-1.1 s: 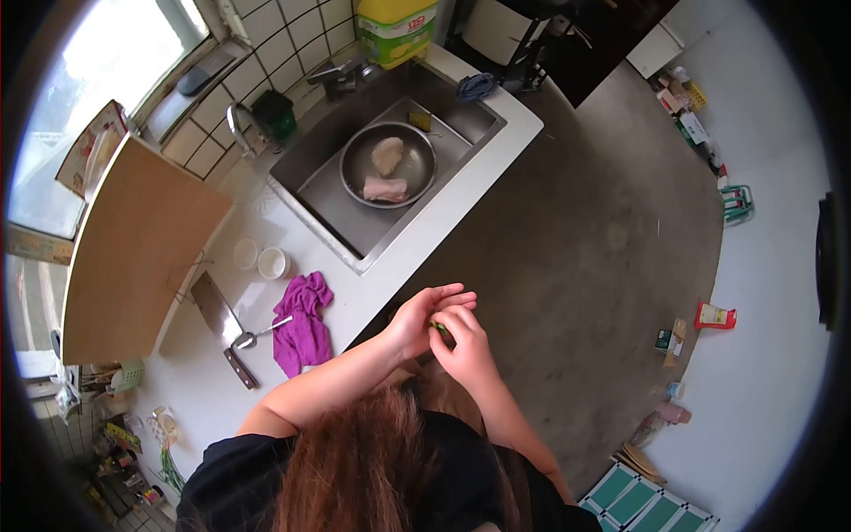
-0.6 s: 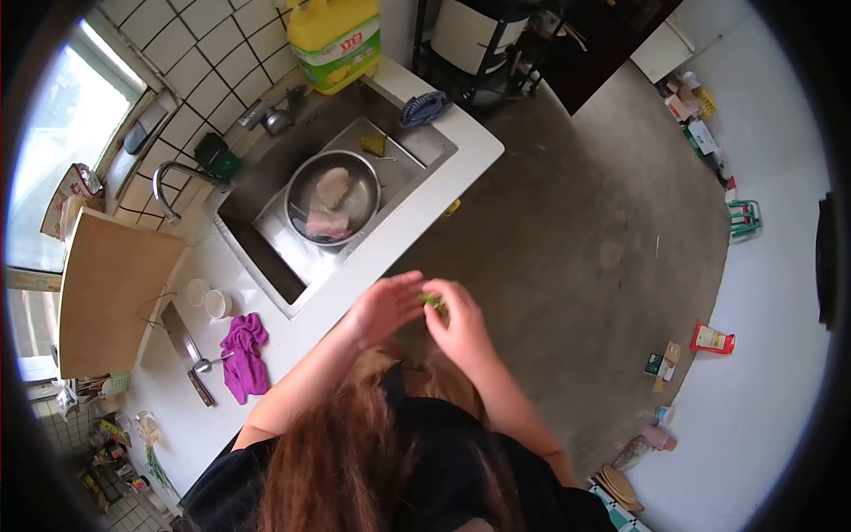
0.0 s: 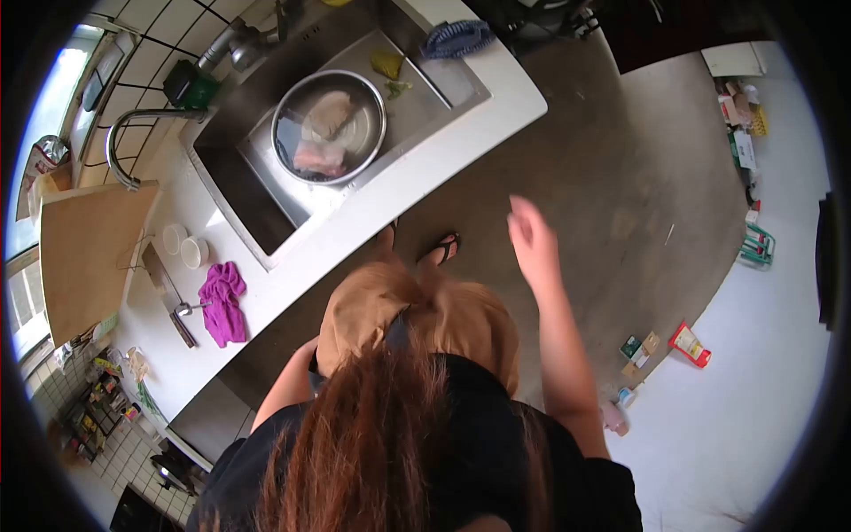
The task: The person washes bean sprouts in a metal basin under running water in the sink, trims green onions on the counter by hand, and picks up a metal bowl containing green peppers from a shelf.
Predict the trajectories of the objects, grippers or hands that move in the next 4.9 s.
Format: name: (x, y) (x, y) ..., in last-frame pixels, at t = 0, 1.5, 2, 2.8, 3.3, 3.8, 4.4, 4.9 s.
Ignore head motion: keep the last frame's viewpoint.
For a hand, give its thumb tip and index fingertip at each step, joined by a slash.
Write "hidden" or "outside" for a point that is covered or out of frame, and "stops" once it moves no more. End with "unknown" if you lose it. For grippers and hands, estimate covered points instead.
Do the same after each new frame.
left hand: (340, 344)/(340, 351) (525, 262)/(518, 259) (610, 314)/(604, 314) (626, 157)/(623, 164) (634, 98)/(634, 105) (646, 88)/(646, 94) stops
right hand: (511, 227)/(513, 210) (546, 311)/(547, 309) (598, 328)/(592, 330) (659, 180)/(653, 187) (670, 71)/(667, 75) unknown

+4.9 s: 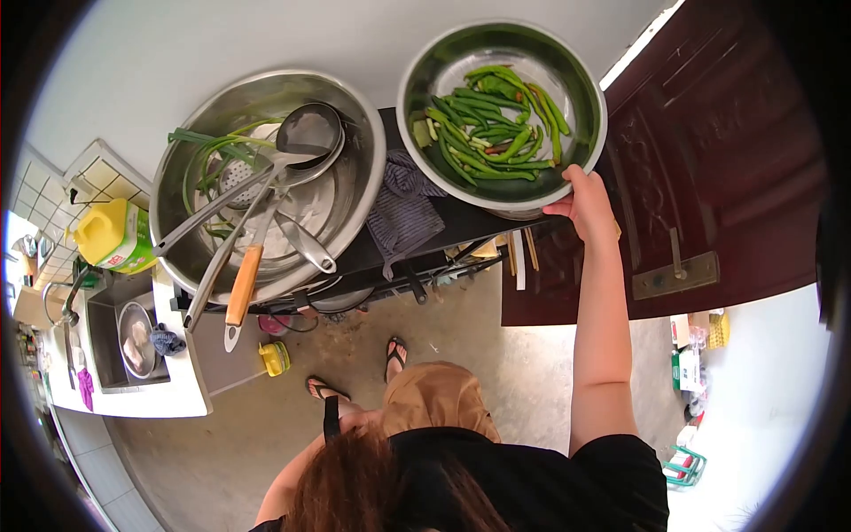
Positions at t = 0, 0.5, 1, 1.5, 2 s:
small steel bowl: (501, 116) (378, 54) (340, 69) (326, 72) (286, 101)
pile of green peppers: (489, 125) (360, 79) (321, 106) (312, 111) (292, 198)
right hand: (566, 167)/(551, 174) (469, 87)/(456, 100) (424, 96)/(415, 114) (419, 100)/(416, 113) (405, 111)/(399, 48)

